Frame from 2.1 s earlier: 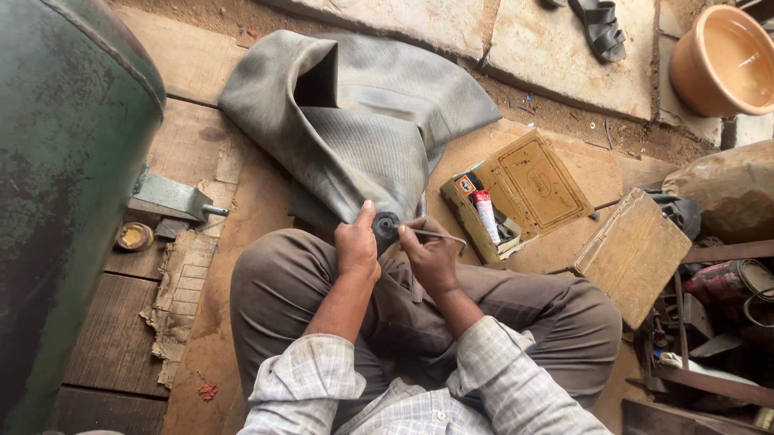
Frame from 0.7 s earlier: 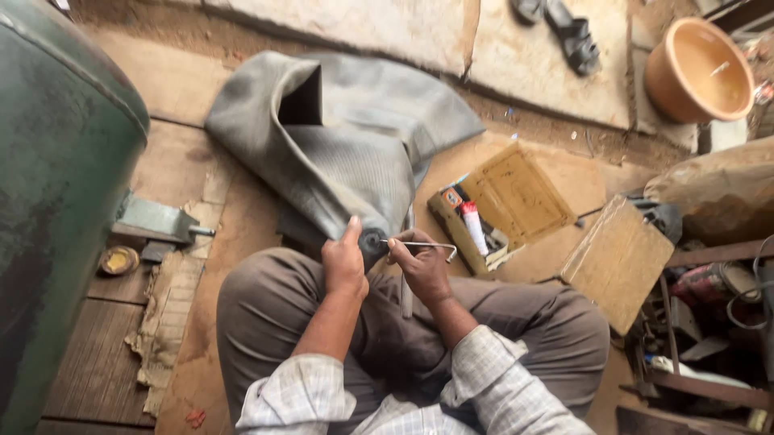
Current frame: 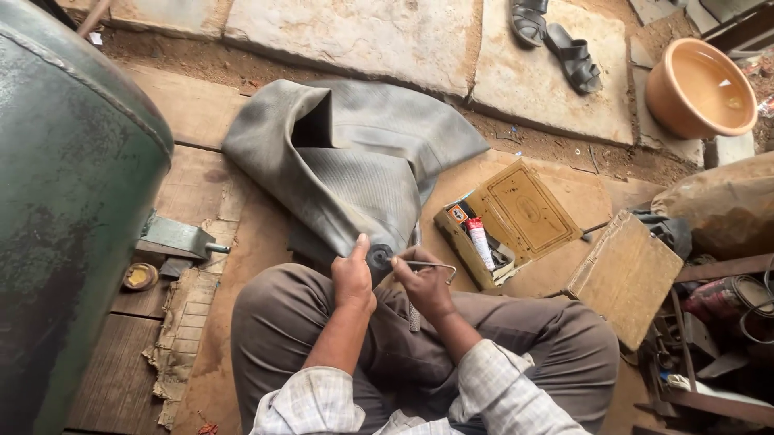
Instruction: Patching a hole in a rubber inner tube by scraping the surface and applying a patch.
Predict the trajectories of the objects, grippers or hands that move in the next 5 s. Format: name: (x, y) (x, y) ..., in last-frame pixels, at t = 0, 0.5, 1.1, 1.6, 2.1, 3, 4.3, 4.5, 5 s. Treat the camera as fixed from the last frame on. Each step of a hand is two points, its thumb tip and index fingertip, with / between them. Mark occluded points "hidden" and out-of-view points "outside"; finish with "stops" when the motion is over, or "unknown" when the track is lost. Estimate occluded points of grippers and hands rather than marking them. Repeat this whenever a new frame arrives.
thin metal tool with bent end: (424, 263) (425, 260) (424, 263) (424, 265) (422, 270) (426, 267) (422, 241) (425, 243) (425, 249)
right hand: (394, 259)/(394, 263) (399, 254)/(397, 258) (394, 256)/(397, 260) (395, 258)/(396, 261) (392, 263)/(392, 265) (394, 264)/(393, 266) (394, 249)/(394, 247) stops

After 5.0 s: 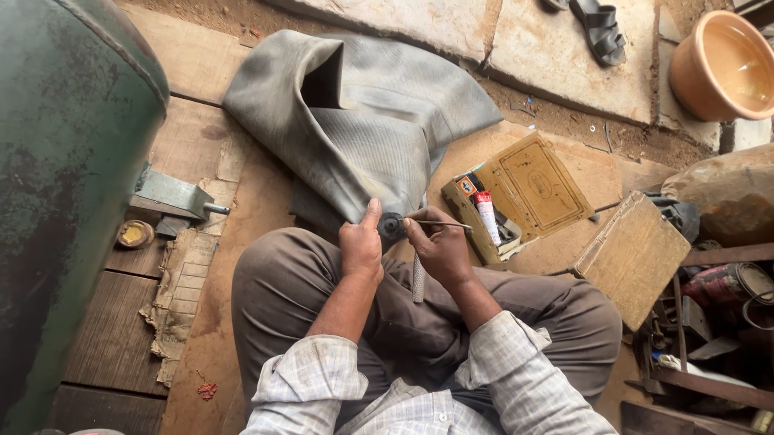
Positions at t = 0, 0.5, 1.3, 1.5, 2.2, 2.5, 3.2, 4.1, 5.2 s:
thin metal tool with bent end: (435, 222) (424, 245) (426, 238) (426, 228) (427, 228) (428, 221) (428, 230) (429, 232) (433, 227)
right hand: (406, 222)/(407, 222) (397, 236)/(398, 234) (394, 235)/(396, 232) (394, 227)/(395, 227) (396, 233)/(399, 232) (397, 223)/(398, 224) stops

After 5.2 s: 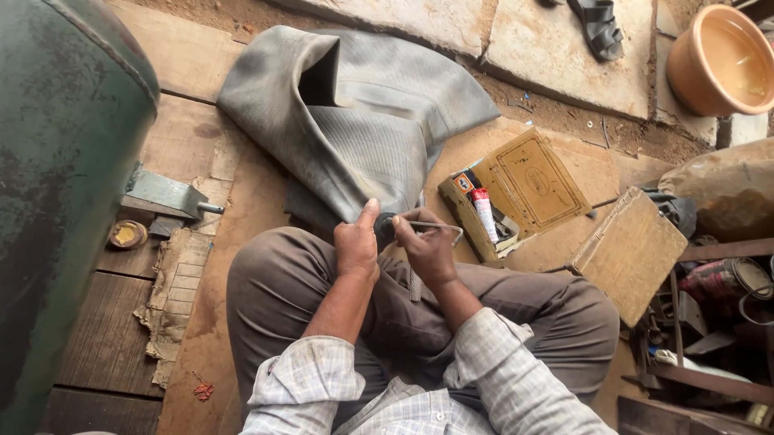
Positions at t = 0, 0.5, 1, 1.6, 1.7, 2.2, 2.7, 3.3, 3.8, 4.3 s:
thin metal tool with bent end: (431, 225) (431, 224) (430, 225) (428, 228) (426, 242) (421, 239) (424, 234) stops

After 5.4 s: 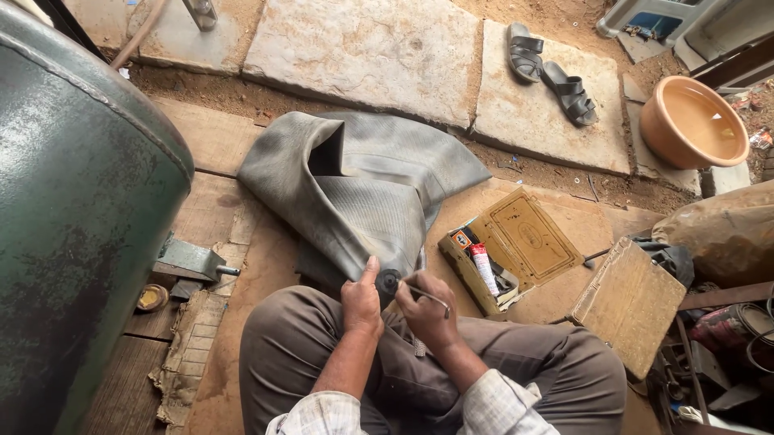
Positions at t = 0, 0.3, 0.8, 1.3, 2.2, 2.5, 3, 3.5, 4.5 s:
right hand: (397, 282)/(403, 286) (397, 273)/(401, 277) (400, 281)/(407, 286) (396, 269)/(399, 274) (395, 275)/(400, 275) (398, 281)/(398, 282) (399, 271)/(401, 271) (395, 287)/(400, 286) (397, 290)/(399, 284)

